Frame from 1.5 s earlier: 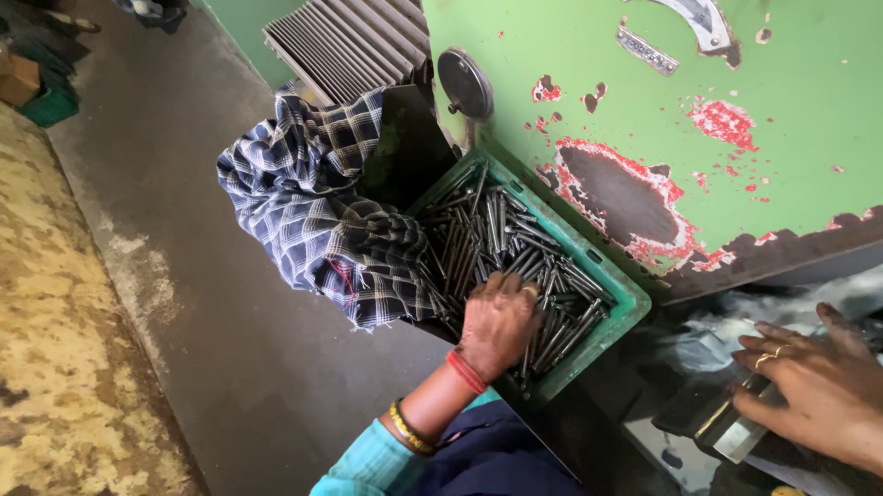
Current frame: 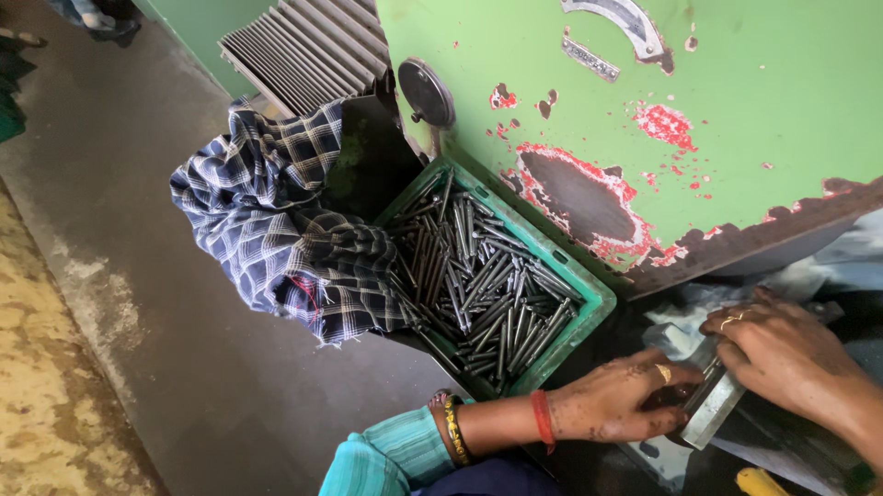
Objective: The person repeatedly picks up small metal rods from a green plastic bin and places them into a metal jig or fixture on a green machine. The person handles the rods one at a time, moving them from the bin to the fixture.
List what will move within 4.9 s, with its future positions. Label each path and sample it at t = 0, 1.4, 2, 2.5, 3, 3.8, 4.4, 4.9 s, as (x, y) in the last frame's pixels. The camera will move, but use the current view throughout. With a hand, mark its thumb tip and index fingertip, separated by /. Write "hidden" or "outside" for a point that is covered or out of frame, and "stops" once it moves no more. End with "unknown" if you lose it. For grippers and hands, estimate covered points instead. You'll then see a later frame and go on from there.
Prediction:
small metal rod: hidden hidden (636, 349) (698, 382) hidden hidden hidden hidden
small metal rod: hidden hidden hidden hidden hidden hidden (631, 363) (699, 391)
left hand: (679, 423)/(698, 377) (540, 307)/(542, 306) (615, 364)/(630, 345) (681, 409)/(683, 385) (652, 377)/(680, 358) (569, 309)/(558, 298) (632, 370)/(637, 354) (670, 420)/(679, 400)
right hand: (730, 349)/(713, 325) (704, 378)/(709, 343) (720, 358)/(708, 329) (726, 341)/(702, 325) (685, 402)/(693, 345) (706, 377)/(702, 335) (713, 354)/(698, 325) (727, 345)/(708, 323)

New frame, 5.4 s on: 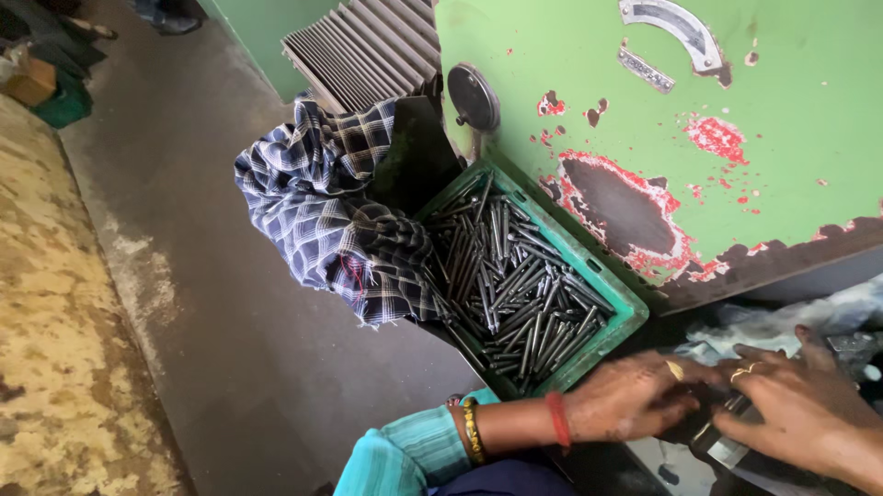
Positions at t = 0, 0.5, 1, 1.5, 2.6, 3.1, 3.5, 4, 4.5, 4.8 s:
small metal rod: hidden hidden hidden hidden hidden hidden (620, 322) (730, 413) (731, 410) hidden
left hand: (688, 406)/(709, 382) (556, 353)/(546, 341) (556, 356)/(552, 347) (633, 392)/(656, 369) (675, 388)/(688, 358) (549, 302)/(549, 300) (623, 320)/(613, 303) (738, 424)/(723, 404) (693, 419)/(708, 373) (697, 418)/(724, 381)
right hand: (728, 425)/(738, 380) (729, 411)/(736, 361) (742, 391)/(747, 350) (753, 367)/(742, 337) (725, 420)/(735, 373) (736, 401)/(746, 361) (742, 387)/(742, 347) (762, 368)/(745, 346) (761, 374)/(750, 340) (728, 427)/(743, 384)

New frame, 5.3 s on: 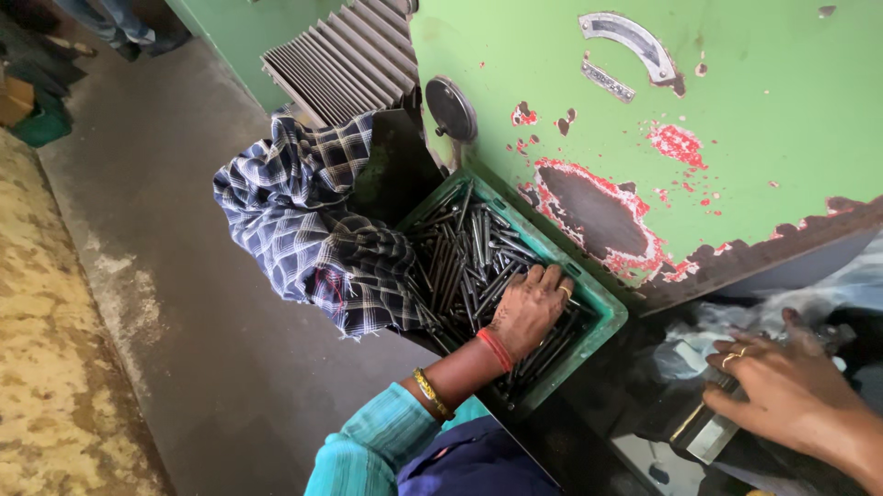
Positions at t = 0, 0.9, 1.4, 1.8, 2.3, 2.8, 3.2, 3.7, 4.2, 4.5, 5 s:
small metal rod: hidden (669, 396) (707, 398) hidden hidden hidden hidden hidden hidden hidden hidden
small metal rod: hidden hidden hidden hidden hidden (574, 327) (673, 400) (698, 398) hidden hidden hidden
left hand: (554, 302)/(564, 285) (680, 371)/(674, 339) (685, 399)/(686, 375) (658, 393)/(667, 367) (535, 324)/(536, 324) (571, 317)/(567, 302) (682, 372)/(683, 356) (693, 395)/(700, 361) (672, 357)/(678, 328) (549, 318)/(545, 314) (528, 342)/(535, 332)
right hand: (713, 399)/(723, 358) (727, 363)/(727, 344) (744, 357)/(732, 333) (699, 429)/(715, 383) (709, 396)/(717, 357) (720, 377)/(714, 348) (724, 369)/(711, 343) (740, 360)/(720, 335) (707, 427)/(726, 386) (703, 409)/(714, 369) (719, 395)/(726, 359)

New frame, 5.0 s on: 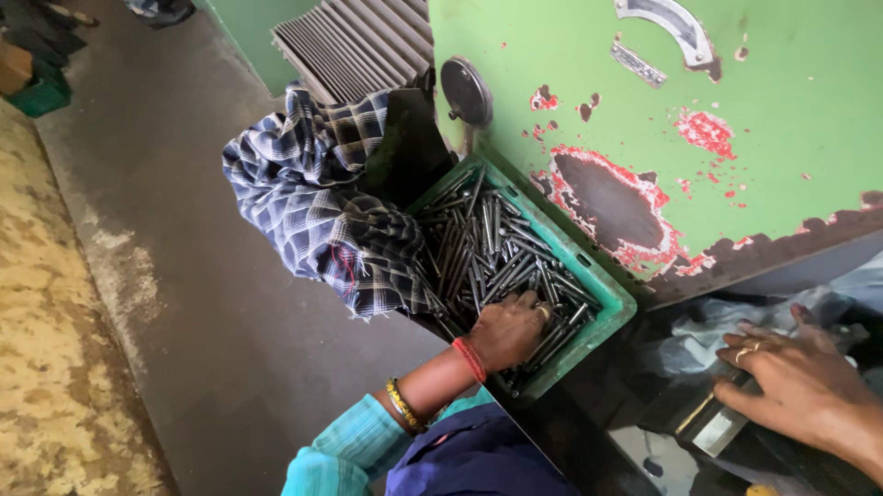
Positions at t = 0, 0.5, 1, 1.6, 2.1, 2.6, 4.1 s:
small metal rod: hidden hidden (640, 362) (717, 396) hidden hidden hidden
left hand: (533, 332)/(540, 322) (546, 350)/(535, 338) (631, 379)/(626, 364) (702, 402)/(702, 386) (563, 318)/(551, 305) (566, 313)/(553, 303) (679, 419)/(688, 401)
right hand: (723, 391)/(732, 355) (732, 378)/(738, 348) (732, 367)/(728, 342) (746, 358)/(737, 338) (699, 412)/(710, 373) (721, 391)/(731, 354) (712, 384)/(709, 341)

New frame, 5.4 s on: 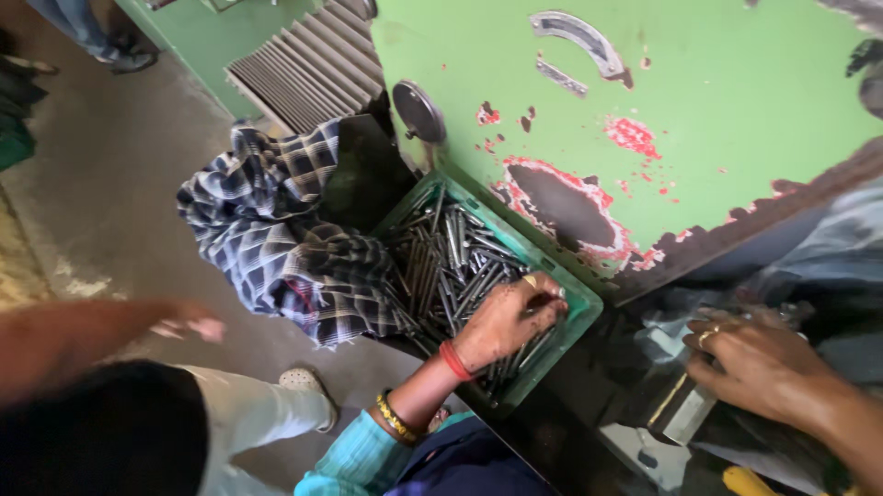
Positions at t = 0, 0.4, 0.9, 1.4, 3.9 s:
small metal rod: (559, 309) (651, 392) (662, 399) hidden hidden
left hand: (557, 308)/(556, 298) (653, 373)/(654, 358) (676, 391)/(667, 371) (640, 373)/(647, 352) (611, 352)/(618, 339)
right hand: (695, 367)/(693, 345) (698, 360)/(686, 337) (705, 352)/(689, 337) (674, 413)/(691, 373) (639, 359)/(643, 311)

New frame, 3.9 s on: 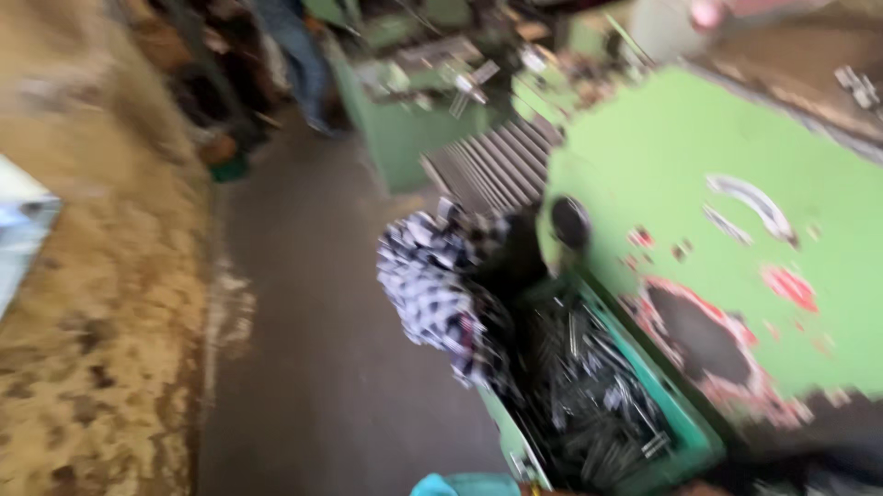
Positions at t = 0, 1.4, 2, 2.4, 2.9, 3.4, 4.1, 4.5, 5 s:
left hand: outside (630, 414)/(641, 404) outside outside outside (661, 443)/(668, 444) (692, 469)/(693, 458) outside outside
right hand: outside/(795, 495) outside outside outside outside outside outside outside outside

